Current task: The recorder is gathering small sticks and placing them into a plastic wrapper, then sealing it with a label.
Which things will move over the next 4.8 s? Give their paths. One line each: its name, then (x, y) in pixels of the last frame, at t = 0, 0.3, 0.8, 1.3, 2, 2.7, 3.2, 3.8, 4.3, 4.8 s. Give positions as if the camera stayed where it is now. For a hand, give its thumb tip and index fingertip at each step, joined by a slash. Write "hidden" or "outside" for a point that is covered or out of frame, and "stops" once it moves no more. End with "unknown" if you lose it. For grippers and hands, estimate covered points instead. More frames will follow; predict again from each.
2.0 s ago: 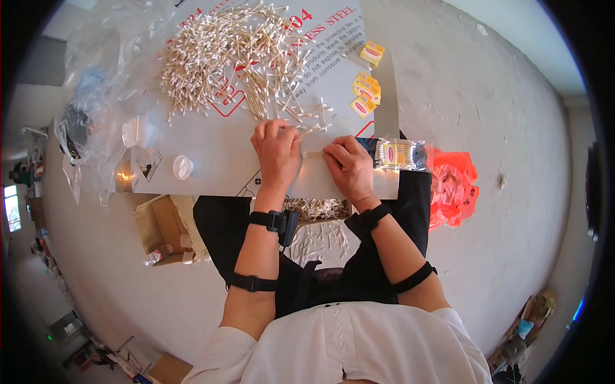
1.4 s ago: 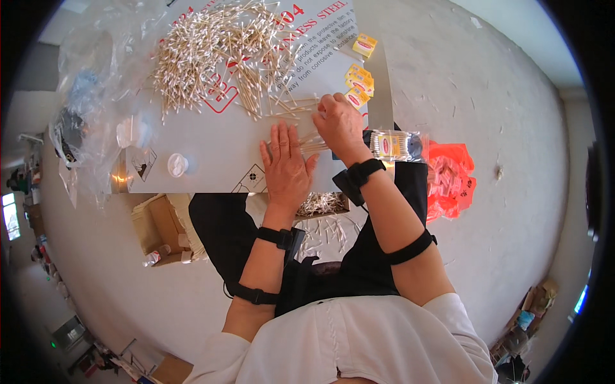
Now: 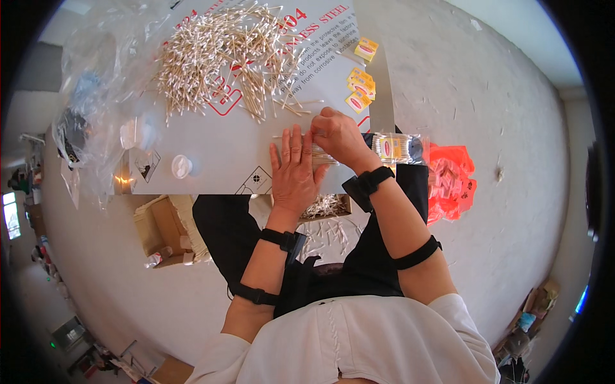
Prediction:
left hand: (325, 165)/(307, 131) (320, 168)/(311, 140) (324, 171)/(316, 145) (324, 167)/(308, 139) (325, 165)/(304, 131) (324, 167)/(308, 133) (327, 167)/(311, 132) (325, 167)/(315, 132) (325, 166)/(309, 133) (279, 156)/(276, 150)
right hand: (316, 134)/(317, 131) (292, 128)/(293, 125) (279, 133)/(278, 131) (297, 125)/(286, 119) (307, 116)/(311, 112) (302, 113)/(307, 111) (320, 95)/(325, 96) (324, 128)/(324, 117) (317, 121)/(318, 119) (339, 200)/(340, 194)

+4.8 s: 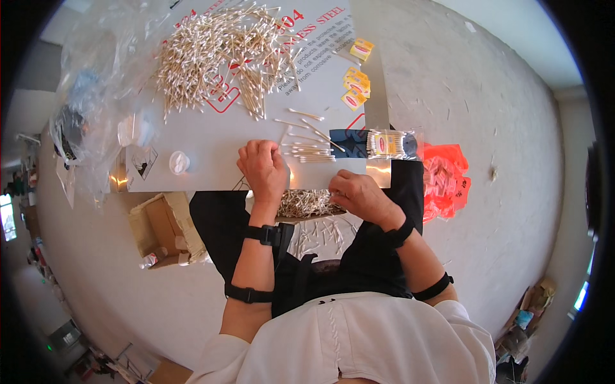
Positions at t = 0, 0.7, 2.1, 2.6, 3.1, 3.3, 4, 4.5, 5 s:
row of wooden cotton swabs: (310, 152) (310, 152) (315, 148) (314, 146) (317, 144) stops
left hand: (276, 154)/(274, 147) (276, 136)/(278, 131) (294, 117)/(298, 110) (291, 116)/(296, 113) (307, 131)/(310, 119) (311, 140)/(309, 119) (329, 161)/(309, 125) (302, 137)/(286, 113) (297, 120)/(284, 101)
right hand: (335, 197)/(337, 191) (343, 144)/(344, 143) (343, 159)/(351, 135) (340, 154)/(343, 136) (332, 123)/(333, 108) (328, 118)/(322, 105) (351, 132)/(345, 118) (338, 128)/(334, 112) (339, 117)/(336, 102)

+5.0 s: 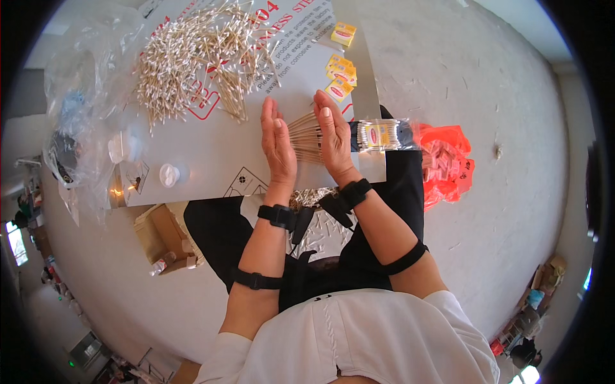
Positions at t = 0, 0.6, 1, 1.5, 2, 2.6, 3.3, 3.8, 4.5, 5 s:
left hand: (278, 120)/(264, 100) (326, 161)/(293, 127) (310, 142)/(289, 108) (331, 163)/(310, 121) (325, 164)/(309, 124) (276, 119)/(268, 98) (288, 154)/(283, 137) (292, 169)/(290, 149) (296, 166)/(285, 138) (323, 166)/(304, 128)
right hand: (324, 110)/(320, 93) (345, 121)/(335, 108) (331, 165)/(334, 156) (332, 154)/(333, 152) (340, 137)/(339, 126) (338, 112)/(329, 96) (340, 152)/(340, 145) (335, 169)/(332, 156) (337, 168)/(333, 148) (335, 156)/(332, 142)

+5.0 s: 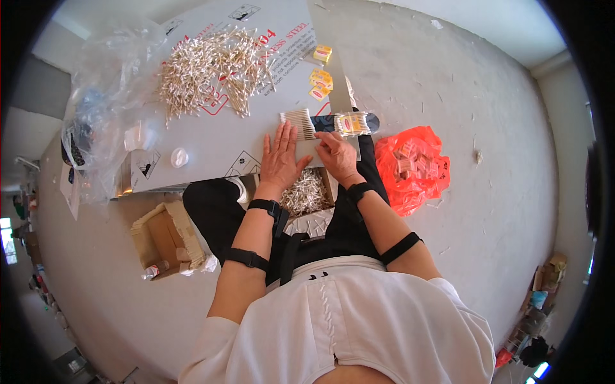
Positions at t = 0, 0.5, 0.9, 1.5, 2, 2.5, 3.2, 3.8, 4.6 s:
right hand: (319, 147)/(316, 135) (319, 143)/(317, 137) (317, 140)/(317, 132) (316, 134)/(316, 127) (317, 134)/(314, 130) (314, 128)/(312, 126) (309, 121)/(309, 118) (308, 123)/(309, 126) (310, 115)/(308, 104)

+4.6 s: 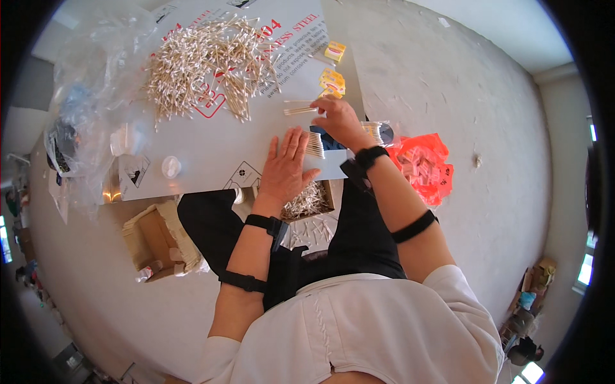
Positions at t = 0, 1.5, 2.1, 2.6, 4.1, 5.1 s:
row of wooden cotton swabs: (311, 144) (313, 138) (311, 138) (310, 138) (340, 132) hidden
left hand: (316, 171)/(305, 134) (320, 163)/(300, 128) (317, 159)/(299, 126) (315, 159)/(301, 126) (342, 130)/(328, 108) (354, 119)/(344, 104)
right hand: (316, 120)/(314, 108) (337, 126)/(330, 114) (323, 124)/(322, 111) (321, 149)/(316, 134) (364, 132)/(363, 133) (356, 132)/(358, 127)

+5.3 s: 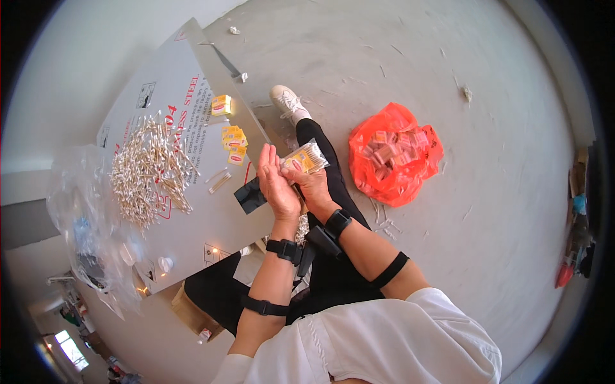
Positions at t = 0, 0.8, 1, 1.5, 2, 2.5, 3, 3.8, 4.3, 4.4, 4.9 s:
clear swab packet with yellow label: (304, 160) (305, 159) (306, 160) (307, 159) (307, 158) (307, 157) (332, 150) (264, 219) (255, 218) stops
left hand: (262, 166)/(265, 145) (292, 176)/(264, 154) (308, 186)/(276, 163) (312, 183)/(278, 159) unknown
right hand: (284, 169)/(290, 158) (296, 157)/(290, 158) (296, 158)/(291, 160) (306, 151)/(293, 158) (301, 153)/(292, 161) (301, 153)/(293, 165) (335, 142)/(329, 149) (273, 195)/(276, 222) (268, 210)/(265, 204) stops

